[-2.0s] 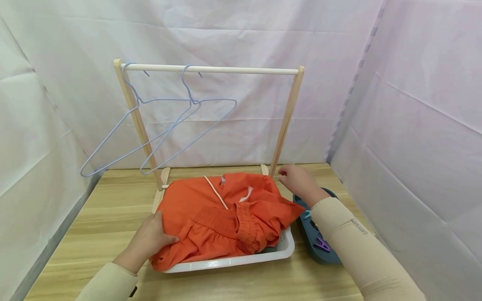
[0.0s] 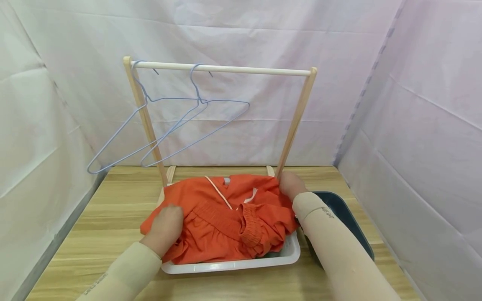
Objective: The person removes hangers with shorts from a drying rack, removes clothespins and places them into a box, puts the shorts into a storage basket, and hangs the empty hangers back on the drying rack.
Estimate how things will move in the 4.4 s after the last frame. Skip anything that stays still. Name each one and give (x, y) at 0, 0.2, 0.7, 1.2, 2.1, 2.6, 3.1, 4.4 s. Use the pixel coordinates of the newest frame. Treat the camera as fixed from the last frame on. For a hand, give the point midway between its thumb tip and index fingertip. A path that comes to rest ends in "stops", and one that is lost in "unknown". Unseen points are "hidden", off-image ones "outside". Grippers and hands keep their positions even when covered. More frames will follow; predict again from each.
orange shorts: (224, 218) (225, 218) (226, 218) (229, 221) (232, 221) stops
left hand: (176, 222) (176, 224) (177, 224) (187, 227) (226, 242) (234, 250) (230, 252) (207, 188)
right hand: (279, 185) (280, 184) (268, 198) (259, 226) (258, 250) (260, 252) (262, 248) (296, 223)

